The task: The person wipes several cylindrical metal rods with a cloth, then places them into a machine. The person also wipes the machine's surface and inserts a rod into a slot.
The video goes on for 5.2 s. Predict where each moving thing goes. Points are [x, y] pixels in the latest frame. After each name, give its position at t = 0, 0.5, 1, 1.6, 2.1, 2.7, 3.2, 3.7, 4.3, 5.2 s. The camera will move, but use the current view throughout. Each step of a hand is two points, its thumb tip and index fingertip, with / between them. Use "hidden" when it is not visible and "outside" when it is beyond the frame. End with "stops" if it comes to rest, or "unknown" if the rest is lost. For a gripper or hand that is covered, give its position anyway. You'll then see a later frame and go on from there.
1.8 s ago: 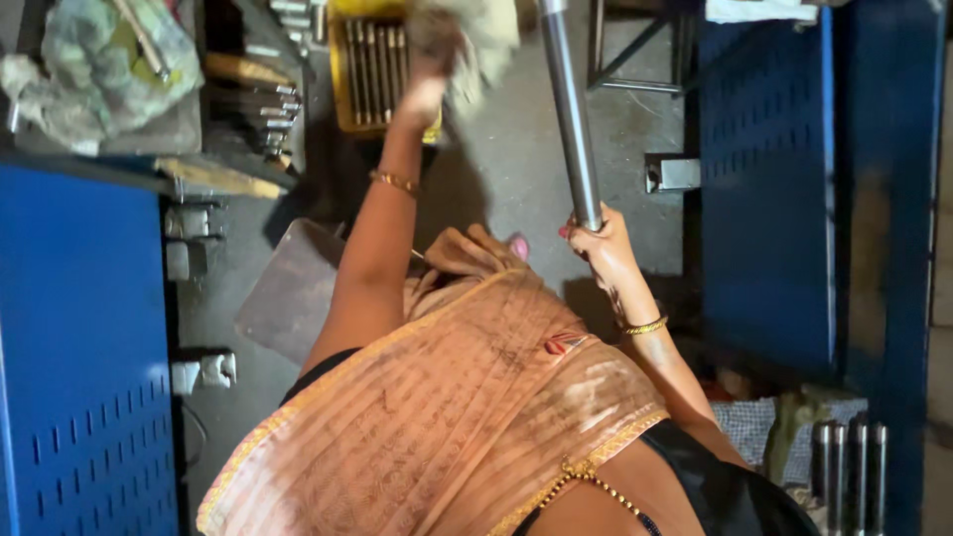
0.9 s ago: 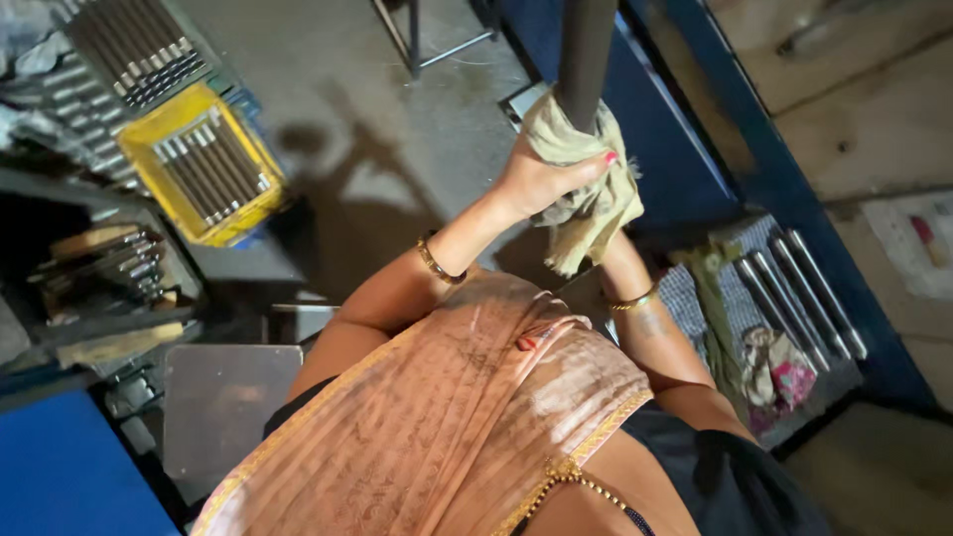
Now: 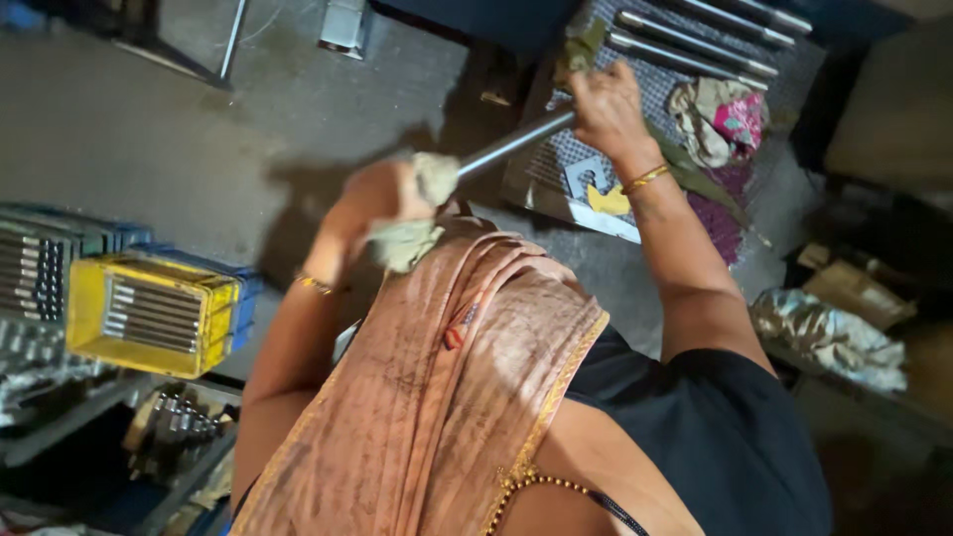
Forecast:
stained beige wiping cloth: [417, 208] [384, 222] [377, 243] [345, 224] [212, 258] [231, 368] [203, 351] [214, 337] [198, 331] [146, 331]
cylindrical steel rod: [518, 141] [703, 52] [703, 56] [671, 37] stops
left hand: [415, 211]/[415, 190] [388, 209]/[378, 189] [381, 234]/[361, 214] [348, 231]/[335, 204] [178, 314]/[208, 284] [212, 418]/[231, 382] [202, 389]/[211, 362] [209, 347]/[227, 338] [200, 344]/[209, 337] [124, 335]/[142, 330]
right hand: [582, 104]/[580, 87] [774, 103]/[764, 85] [738, 91]/[776, 50] [543, 133]/[560, 105] [216, 197]/[211, 221] [201, 310]/[211, 306] [175, 306]/[179, 306] [195, 301]/[189, 300] [134, 291]/[121, 286] [173, 341]/[189, 328]

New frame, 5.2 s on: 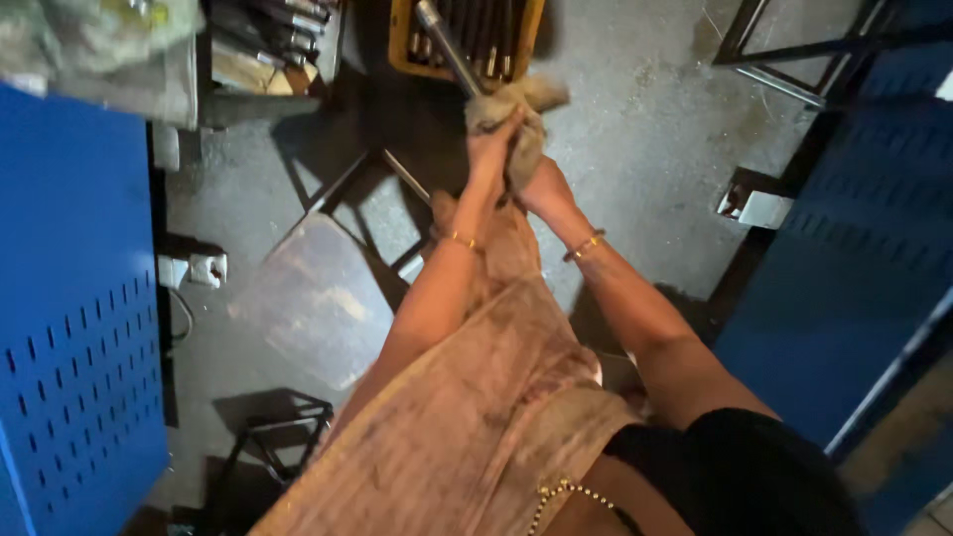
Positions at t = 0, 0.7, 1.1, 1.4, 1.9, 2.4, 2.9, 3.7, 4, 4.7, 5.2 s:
stained beige wiping cloth: [514, 122] [569, 144] [720, 207] [895, 429] [935, 476] outside outside [741, 524] [712, 508] [727, 488] [731, 486]
cylindrical steel rod: [469, 82] [568, 244] [702, 320] [806, 427] outside outside outside outside outside outside outside
left hand: [515, 107]/[506, 101] [567, 126]/[575, 109] [717, 207]/[713, 149] [923, 400]/[913, 385] outside outside outside outside/[795, 528] [721, 523]/[745, 506] [757, 490]/[766, 472] [753, 486]/[768, 466]
right hand: [504, 165]/[513, 172] [579, 384]/[570, 360] [645, 409]/[665, 408] [727, 454]/[747, 466] outside [751, 513]/[791, 505] [818, 512]/[869, 519] outside outside outside outside

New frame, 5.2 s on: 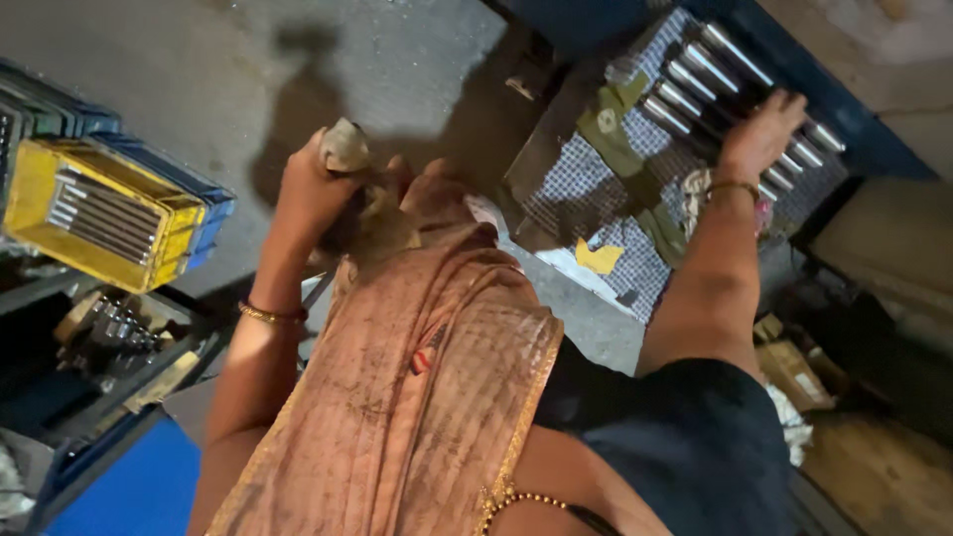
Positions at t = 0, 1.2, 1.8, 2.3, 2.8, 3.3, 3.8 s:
stained beige wiping cloth: [362, 194] [172, 300] [189, 299] [179, 278] [81, 262] [110, 266] [118, 276]
cylindrical steel rod: hidden hidden hidden hidden [53, 173] [148, 207] [46, 205]
left hand: [370, 168]/[350, 144] [154, 289]/[134, 287] [173, 297]/[183, 300] [173, 279]/[180, 286] [89, 260]/[71, 262] [95, 295]/[104, 280] [76, 303]/[98, 263]
right hand: [762, 101]/[782, 79] [273, 185]/[266, 171] [124, 207]/[125, 200] unknown

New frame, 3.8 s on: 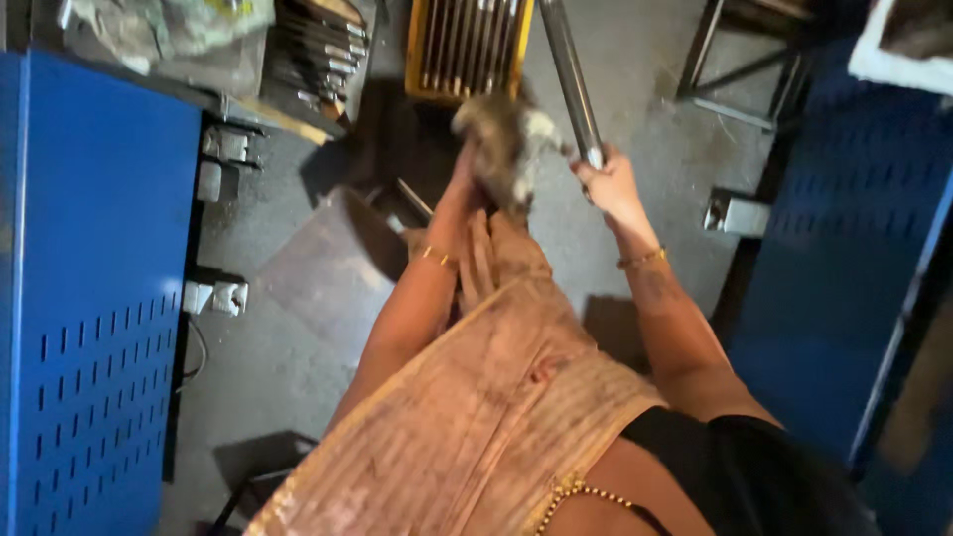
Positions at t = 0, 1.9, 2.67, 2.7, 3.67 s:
stained beige wiping cloth: [509, 146] [852, 348] [774, 457] [760, 448] outside
cylindrical steel rod: [570, 77] [857, 408] [796, 463] [793, 471] outside
left hand: [475, 116]/[511, 120] [854, 267]/[863, 245] [770, 441]/[776, 435] [754, 431]/[761, 426] outside
right hand: [575, 167]/[583, 164] [791, 470]/[807, 465] [739, 482]/[754, 477] [738, 486]/[752, 484] outside

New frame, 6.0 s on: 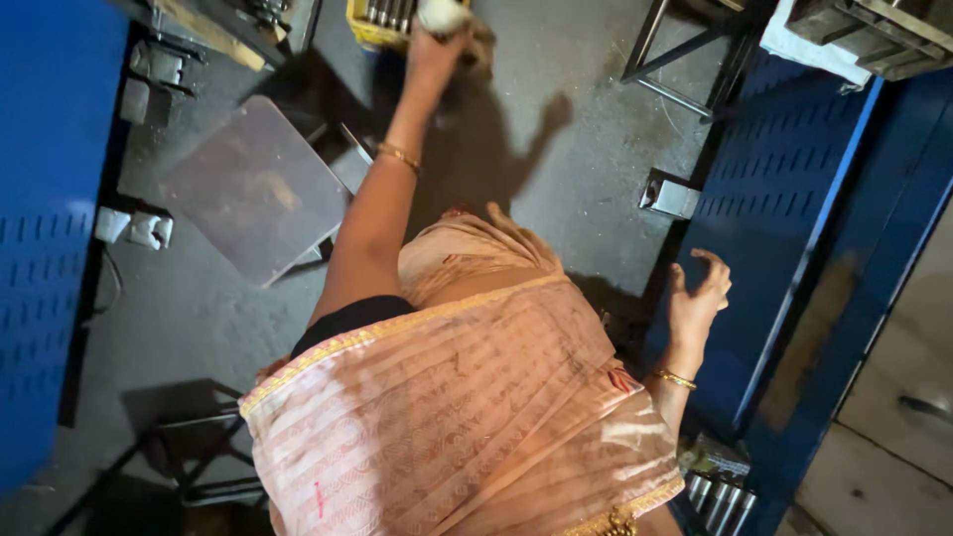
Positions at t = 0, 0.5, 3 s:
stained beige wiping cloth: [454, 30] outside hidden
beige sliding machine door with window: [901, 380] hidden outside
beige sliding machine door with label: [879, 491] hidden outside
right hand: [671, 271]/[694, 255] [685, 238]/[710, 229] outside

